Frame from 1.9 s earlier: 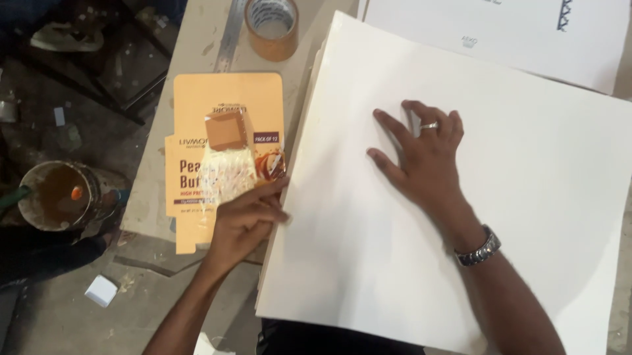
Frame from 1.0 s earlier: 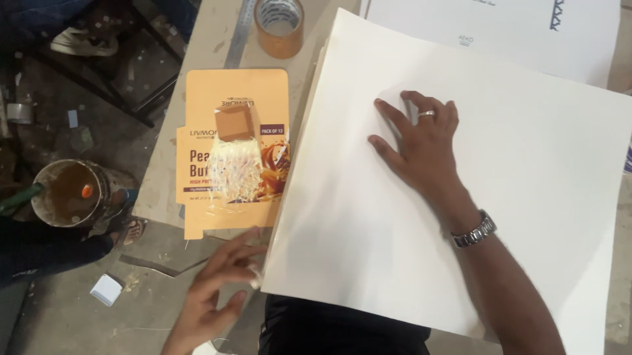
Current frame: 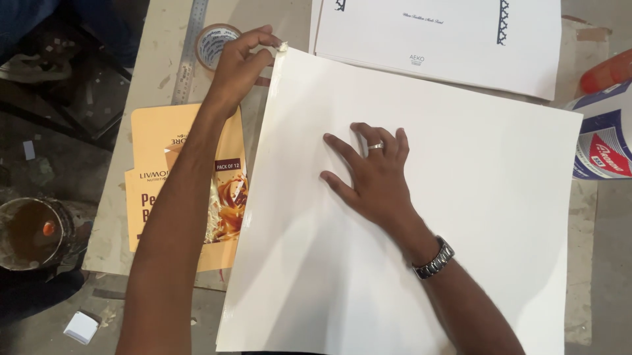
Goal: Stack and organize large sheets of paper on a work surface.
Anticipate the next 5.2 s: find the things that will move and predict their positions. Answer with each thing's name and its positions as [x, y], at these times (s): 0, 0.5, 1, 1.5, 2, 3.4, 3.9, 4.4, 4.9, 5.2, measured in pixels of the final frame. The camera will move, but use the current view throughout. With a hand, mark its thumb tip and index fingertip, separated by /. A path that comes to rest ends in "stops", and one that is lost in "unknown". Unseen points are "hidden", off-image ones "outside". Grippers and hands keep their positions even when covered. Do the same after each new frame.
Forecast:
large white paper sheet: [405, 217] [405, 217] [405, 217] [393, 233] [389, 229] [433, 43] stops
left hand: [270, 59]/[280, 46] [244, 180]/[253, 176] outside [269, 351]/[263, 318] outside/[328, 331] [225, 337]/[241, 291] [242, 331]/[238, 281] [189, 227]/[169, 199] [190, 223]/[174, 204] [171, 230]/[177, 208]
right hand: [324, 176]/[328, 140] [325, 174]/[330, 138] [328, 170]/[331, 134] outside/[300, 283] [342, 349]/[329, 301] [345, 90]/[351, 83] [308, 154]/[315, 127] [303, 181]/[310, 146] [304, 184]/[314, 146] [305, 182]/[316, 143]

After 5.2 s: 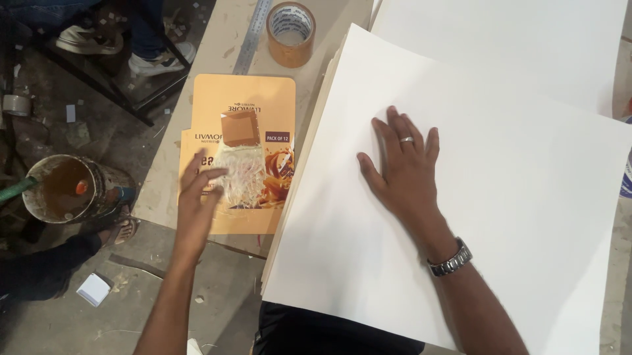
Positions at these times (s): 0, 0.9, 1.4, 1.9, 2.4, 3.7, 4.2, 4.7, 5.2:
left hand: [223, 191]/[229, 172] [334, 40]/[345, 30] [336, 50]/[341, 46] [338, 35]/[349, 33] [326, 76]/[340, 70] [259, 281]/[278, 271] [254, 299]/[264, 298] [322, 58]/[342, 35] [325, 63]/[342, 55]
right hand: [361, 158]/[377, 121] [361, 161]/[389, 123] [363, 161]/[392, 120] [363, 161]/[391, 122] [363, 161]/[391, 122] [370, 164]/[374, 149] [367, 174]/[377, 146] [361, 182]/[371, 152] [362, 184]/[371, 153]

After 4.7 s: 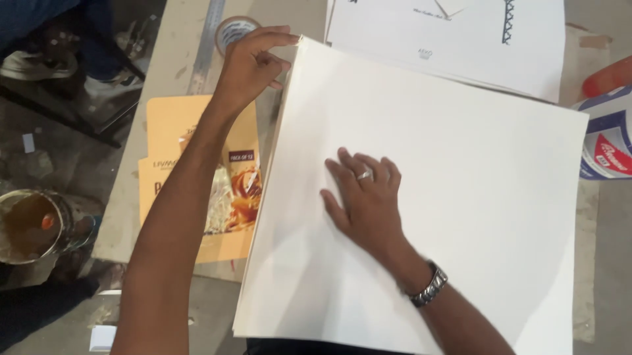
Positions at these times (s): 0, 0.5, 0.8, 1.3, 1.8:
left hand: [277, 65]/[294, 40] [280, 70]/[297, 60] [269, 142]/[285, 135] [255, 305]/[252, 266] outside/[283, 327]
right hand: [327, 192]/[333, 161] [327, 194]/[333, 162] [329, 192]/[335, 161] [334, 189]/[339, 158] [326, 247]/[344, 195]

